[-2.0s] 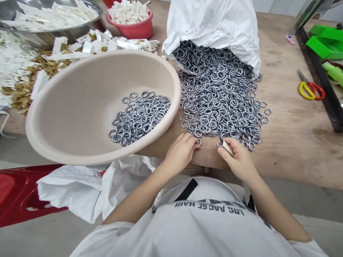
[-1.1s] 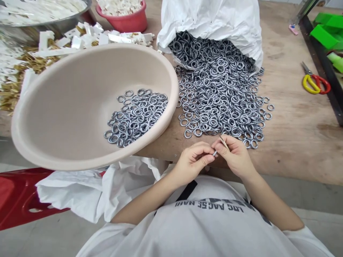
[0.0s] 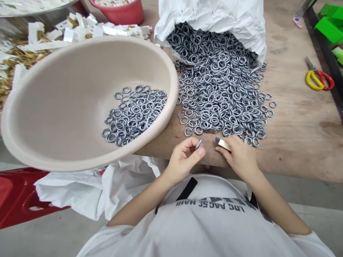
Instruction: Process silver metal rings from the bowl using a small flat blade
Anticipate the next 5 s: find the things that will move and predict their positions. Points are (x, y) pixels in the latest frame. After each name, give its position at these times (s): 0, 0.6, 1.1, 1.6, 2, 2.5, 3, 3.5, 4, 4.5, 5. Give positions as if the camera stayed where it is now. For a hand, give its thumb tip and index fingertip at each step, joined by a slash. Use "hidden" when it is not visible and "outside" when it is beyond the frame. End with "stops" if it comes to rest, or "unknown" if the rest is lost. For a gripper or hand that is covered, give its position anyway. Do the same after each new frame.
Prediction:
small flat blade with cream handle: (223, 144) (224, 149) (214, 158) (214, 159) (214, 160) (242, 138) (243, 141) (238, 144) (239, 144) (235, 143) (230, 146)
silver metal ring: (199, 143) (206, 145) hidden hidden hidden hidden hidden hidden hidden hidden hidden
silver metal ring: hidden (212, 151) (208, 148) (208, 149) (209, 150) (206, 151) (207, 146) (207, 147) (207, 146) hidden hidden
silver metal ring: hidden hidden hidden hidden hidden (231, 139) (237, 137) (227, 143) (228, 142) (224, 142) (220, 145)
bunch of silver metal rings: hidden hidden hidden hidden hidden hidden hidden hidden hidden (200, 143) (205, 152)
left hand: (204, 149)/(201, 154) (213, 149)/(210, 157) (206, 142)/(206, 156) (207, 143)/(207, 157) (208, 144)/(207, 158) (206, 149)/(202, 158) (209, 152)/(206, 150) (208, 154)/(205, 151) (207, 151)/(205, 151) (201, 129)/(198, 143) (221, 148)/(219, 149)
right hand: (218, 147)/(222, 143) (213, 154)/(213, 149) (210, 163)/(215, 163) (208, 164)/(217, 166) (209, 165)/(217, 168) (232, 139)/(235, 141) (235, 140)/(234, 142) (231, 139)/(229, 141) (232, 138)/(229, 140) (228, 139)/(226, 140) (225, 140)/(222, 143)

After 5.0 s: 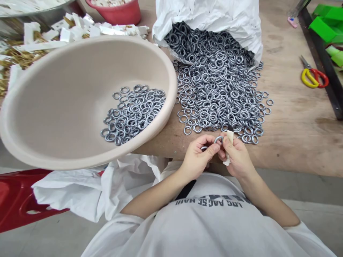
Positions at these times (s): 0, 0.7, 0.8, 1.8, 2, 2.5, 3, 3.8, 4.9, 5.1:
small flat blade with cream handle: (229, 142) (222, 152) (221, 153) (228, 143) (226, 143) (218, 154) (220, 139) (220, 133) (221, 150) (217, 153)
silver metal ring: (219, 141) (214, 148) (214, 147) hidden hidden hidden hidden hidden hidden hidden
silver metal ring: hidden hidden hidden (216, 144) (215, 148) (213, 149) (220, 172) hidden hidden hidden
bunch of silver metal rings: (204, 148) (200, 152) (201, 153) (200, 150) (200, 154) (200, 156) (196, 153) (191, 149) hidden hidden
left hand: (220, 145)/(218, 146) (218, 155)/(213, 157) (218, 156)/(213, 158) (213, 147)/(213, 148) (219, 155)/(216, 157) (217, 159)/(214, 162) (220, 177)/(216, 176) (198, 136)/(201, 139) (213, 154)/(211, 158) (212, 153)/(209, 157)
right hand: (223, 137)/(221, 140) (219, 156)/(224, 161) (218, 158)/(226, 164) (221, 140)/(220, 145) (215, 145)/(215, 145) (217, 159)/(219, 164) (219, 143)/(220, 149) (219, 134)/(219, 130) (216, 150)/(219, 154) (215, 156)/(223, 163)

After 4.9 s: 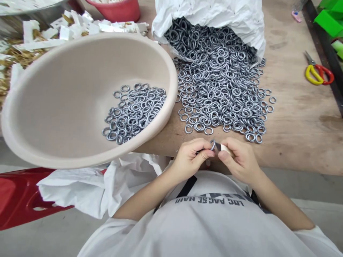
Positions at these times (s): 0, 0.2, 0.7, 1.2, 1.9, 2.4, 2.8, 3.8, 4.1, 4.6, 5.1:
small flat blade with cream handle: (222, 148) (218, 152) (213, 136) (224, 140) (218, 139) (218, 151) (214, 135) (222, 137) (227, 133) (221, 150) (219, 151)
silver metal ring: (213, 146) (213, 144) (200, 141) hidden hidden hidden hidden hidden hidden hidden hidden
silver metal ring: hidden hidden hidden (214, 142) (213, 149) (212, 146) (193, 143) hidden hidden hidden hidden
silver metal ring: hidden hidden hidden hidden hidden hidden hidden (210, 145) (220, 148) (218, 143) (213, 146)
bunch of silver metal rings: hidden hidden hidden (196, 151) (201, 153) (190, 152) (181, 150) (197, 149) (204, 155) (201, 153) hidden
left hand: (215, 153)/(212, 157) (213, 152)/(211, 156) (199, 150)/(201, 157) (201, 138)/(203, 142) (217, 155)/(216, 157) (212, 154)/(210, 159) (193, 148)/(195, 151) (210, 149)/(212, 150) (219, 153)/(220, 157) (215, 152)/(217, 155) (211, 155)/(213, 157)
right hand: (217, 149)/(220, 152) (216, 155)/(224, 162) (210, 138)/(212, 134) (217, 134)/(215, 143) (212, 142)/(212, 147) (214, 156)/(223, 161) (207, 135)/(212, 138) (211, 142)/(215, 143) (221, 139)/(221, 143) (219, 153)/(227, 161) (216, 153)/(223, 161)

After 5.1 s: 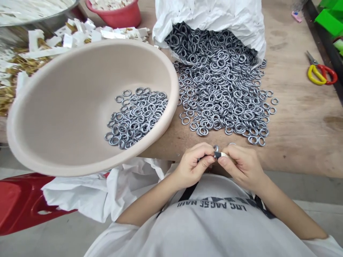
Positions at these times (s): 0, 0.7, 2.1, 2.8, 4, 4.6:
small flat blade with cream handle: (222, 155) (219, 135) (227, 146) (217, 154) (203, 136) (229, 135)
silver metal ring: (216, 150) (207, 155) hidden hidden hidden hidden
bunch of silver metal rings: hidden hidden (202, 155) (199, 155) (179, 157) (203, 146)
left hand: (214, 159)/(216, 162) (206, 164)/(209, 167) (215, 154)/(215, 157) (212, 155)/(211, 159) (181, 144)/(179, 155) (207, 132)/(208, 135)
right hand: (220, 158)/(227, 165) (216, 140)/(217, 145) (215, 150)/(217, 148) (217, 157)/(221, 162) (201, 139)/(202, 135) (221, 134)/(222, 130)

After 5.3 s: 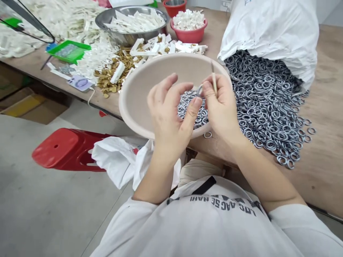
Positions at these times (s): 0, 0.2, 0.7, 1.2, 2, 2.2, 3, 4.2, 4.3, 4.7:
small flat blade with cream handle: (214, 80) (251, 101) (267, 139) (250, 125) (258, 148) (262, 151) (266, 156) (255, 159) (253, 159) (253, 161)
silver metal ring: (201, 91) (234, 107) (255, 139) (234, 128) (251, 153) (248, 150) (241, 151) (245, 149) stops
left hand: (200, 108)/(195, 91) (221, 153)/(225, 147) (219, 157)/(228, 153) (224, 140)/(225, 129) (254, 157)/(249, 160) (249, 154)/(244, 157) (240, 154)/(237, 160) (250, 155)/(246, 156) (250, 155)/(246, 157) (250, 158)/(247, 159)
right hand: (207, 78)/(201, 83) (240, 101)/(235, 104) (259, 135)/(257, 137) (239, 118)/(235, 122) (255, 148)/(250, 149) (258, 152)/(252, 154) (258, 155)/(260, 151) (255, 160)/(253, 166) (253, 161)/(254, 171) (252, 162)/(255, 172)

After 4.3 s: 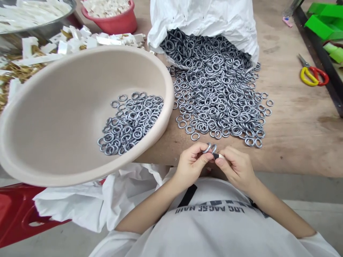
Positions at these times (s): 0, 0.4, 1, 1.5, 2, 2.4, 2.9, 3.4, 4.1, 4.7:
small flat blade with cream handle: (219, 156) (219, 158) (228, 139) (229, 144) (228, 148) (223, 149) (222, 151) (217, 159) (222, 136) (226, 149)
silver metal ring: (208, 148) (209, 150) (209, 159) (197, 144) (205, 148) (204, 154) (203, 154) (204, 157) hidden hidden
silver metal ring: (214, 149) (214, 150) (215, 160) (200, 143) (210, 148) (209, 153) (208, 155) (208, 157) hidden hidden
silver metal ring: hidden hidden hidden (215, 147) (216, 154) (213, 153) (212, 154) (212, 156) hidden hidden
left hand: (213, 154)/(212, 156) (214, 157)/(213, 158) (214, 167)/(212, 169) (206, 151)/(208, 146) (215, 157)/(212, 156) (212, 159)/(211, 159) (215, 163)/(211, 162) (215, 167)/(211, 169) (190, 144)/(183, 155) (217, 150)/(214, 150)
right hand: (218, 160)/(223, 168) (217, 161)/(224, 169) (226, 141)/(228, 152) (220, 144)/(219, 146) (218, 148)/(222, 155) (214, 148)/(215, 158) (217, 154)/(218, 154) (217, 161)/(225, 169) (220, 137)/(219, 136) (221, 142)/(217, 147)

